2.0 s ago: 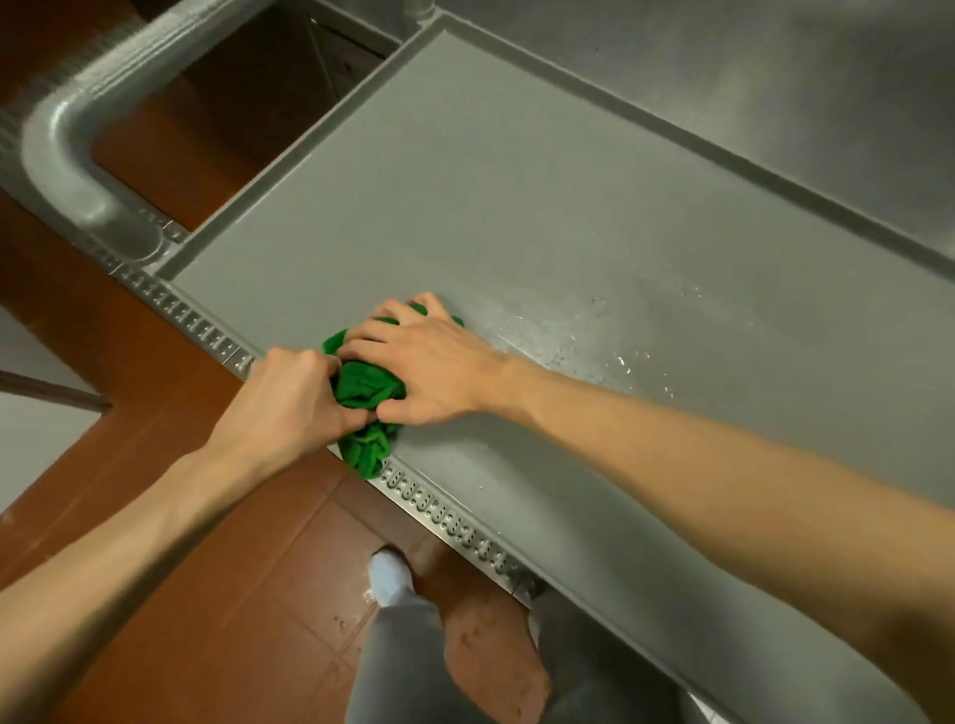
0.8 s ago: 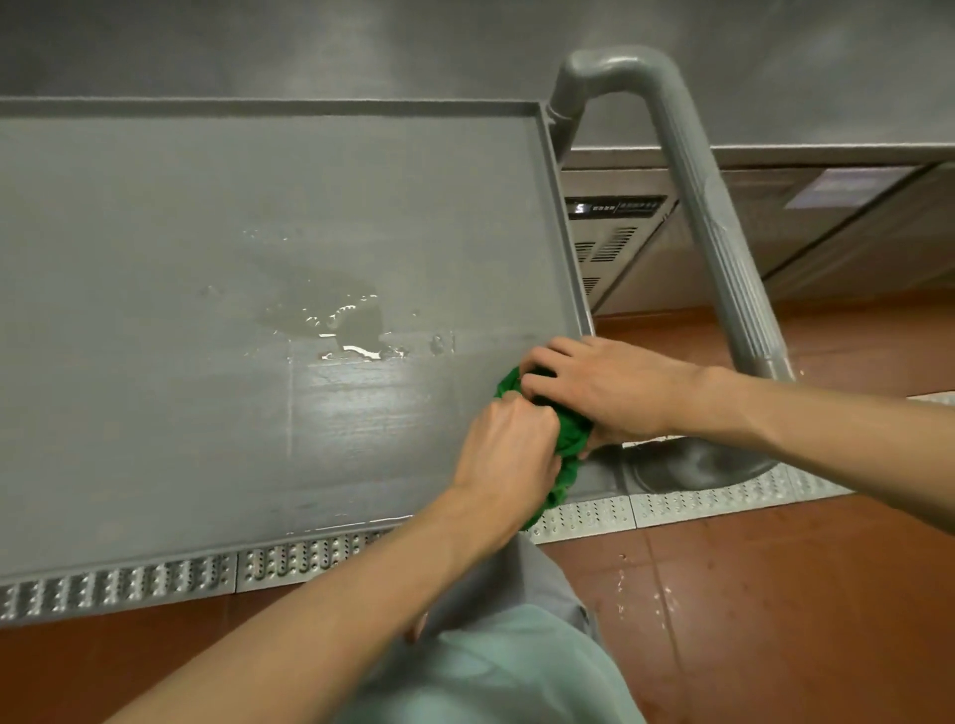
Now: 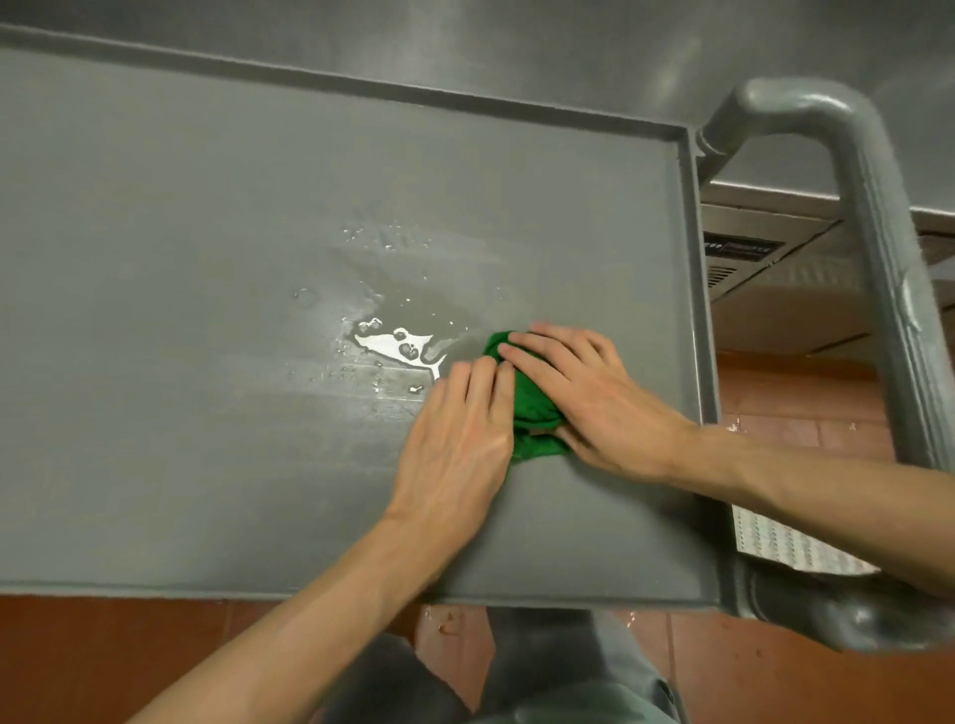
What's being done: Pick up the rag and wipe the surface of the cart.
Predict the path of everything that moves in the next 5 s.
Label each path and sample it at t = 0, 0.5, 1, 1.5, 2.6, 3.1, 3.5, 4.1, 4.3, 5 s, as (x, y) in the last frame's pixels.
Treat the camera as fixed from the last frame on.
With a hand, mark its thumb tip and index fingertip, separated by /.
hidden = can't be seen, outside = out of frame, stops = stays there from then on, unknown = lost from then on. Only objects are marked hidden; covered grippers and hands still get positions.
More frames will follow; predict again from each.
green rag: (531, 400) (399, 307) (255, 233) (70, 186) (23, 265) (370, 273) (577, 317) (534, 384) (388, 374) (193, 422)
left hand: (474, 409)/(493, 357) (357, 343)/(360, 308) (221, 244)/(204, 222) (40, 202)/(16, 176) (43, 283)/outside (373, 295)/(333, 274) (562, 344)/(537, 301) (495, 392)/(523, 344) (352, 398)/(376, 344) (152, 511)/(218, 374)
right hand: (548, 414)/(507, 345) (410, 337)/(396, 244) (269, 251)/(252, 177) (72, 192)/(67, 136) (34, 276)/(12, 239) (374, 291)/(344, 249) (577, 343)/(559, 281) (514, 404)/(564, 357) (379, 400)/(425, 350) (185, 483)/(226, 325)

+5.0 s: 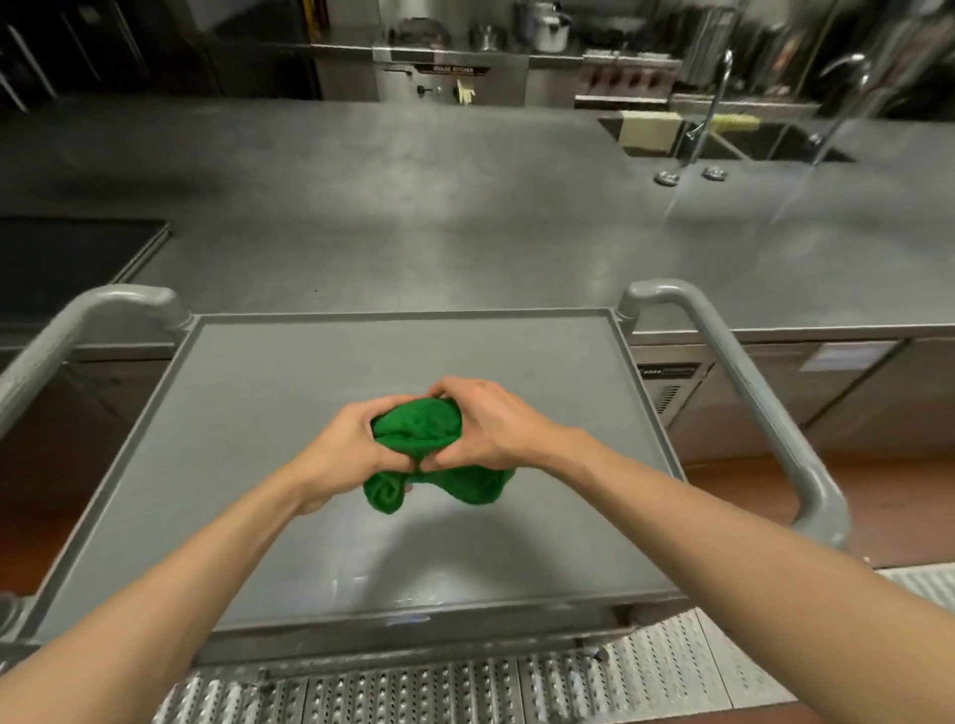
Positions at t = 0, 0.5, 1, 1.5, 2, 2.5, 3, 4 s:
green rag: (425, 440) (860, 407) outside outside outside (891, 280) (875, 287) hidden
left hand: (415, 476)/(440, 415) (824, 435)/(872, 347) outside outside outside (883, 282)/(868, 270) (867, 296)/(858, 278) outside
right hand: (423, 467)/(427, 407) (928, 392)/(851, 372) outside outside outside (906, 280)/(897, 274) (887, 295)/(872, 275) outside

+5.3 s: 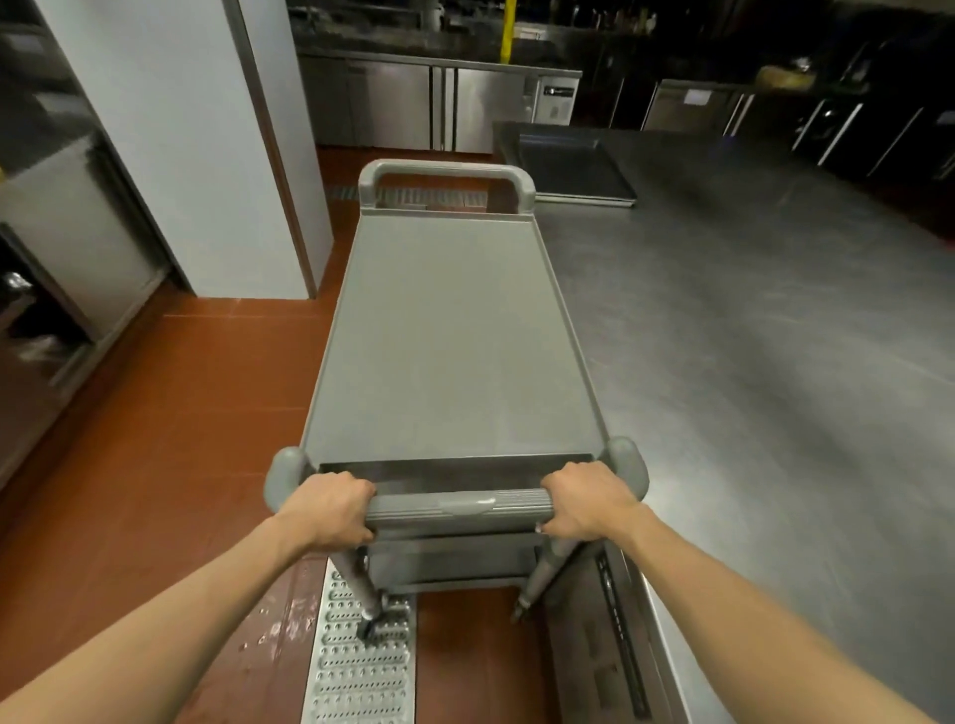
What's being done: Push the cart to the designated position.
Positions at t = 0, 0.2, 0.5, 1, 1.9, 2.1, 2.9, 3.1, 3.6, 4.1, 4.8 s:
grey utility cart: (451, 366) (451, 367) (428, 368) (390, 357) (243, 366) (209, 369) (104, 375) (70, 371) outside outside outside
left hand: (366, 530)/(356, 513) (358, 530)/(350, 518) (294, 539)/(288, 526) (233, 529)/(230, 517) outside outside outside outside outside outside outside
right hand: (544, 523)/(560, 507) (539, 525)/(555, 509) (482, 537)/(499, 524) (418, 520)/(438, 508) (157, 549)/(183, 542) (91, 559)/(117, 549) outside outside outside outside outside

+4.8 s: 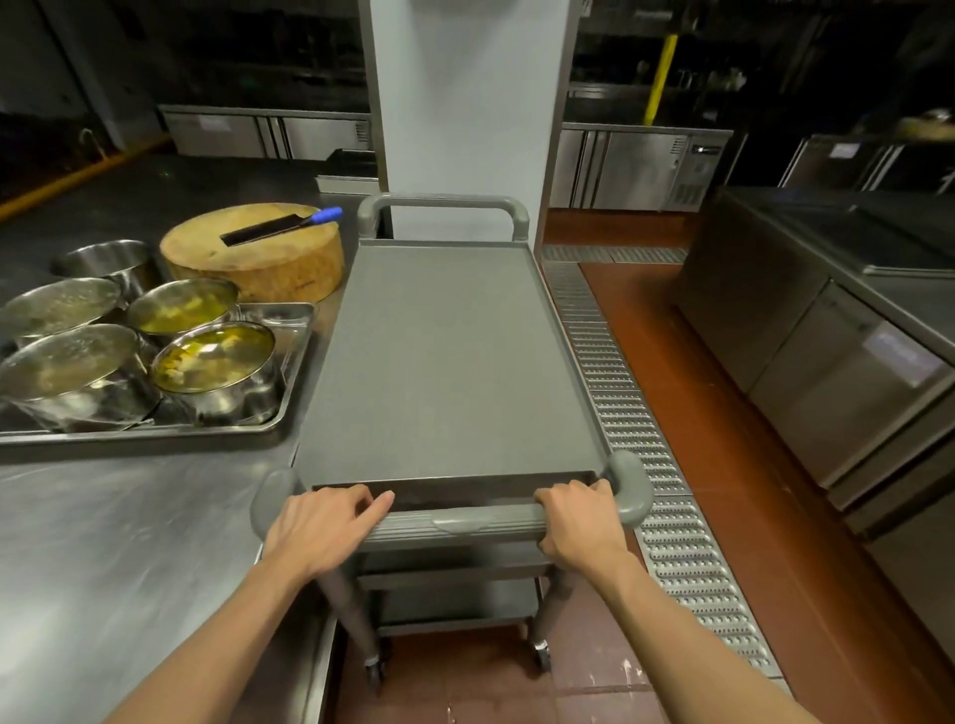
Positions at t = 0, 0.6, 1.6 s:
grey utility cart: (448, 388) (433, 318) (437, 298)
left hand: (390, 490)/(365, 513) (373, 399)/(365, 404) (380, 366)/(366, 367)
right hand: (552, 524)/(545, 515) (489, 441)/(492, 409) (475, 366)/(488, 386)

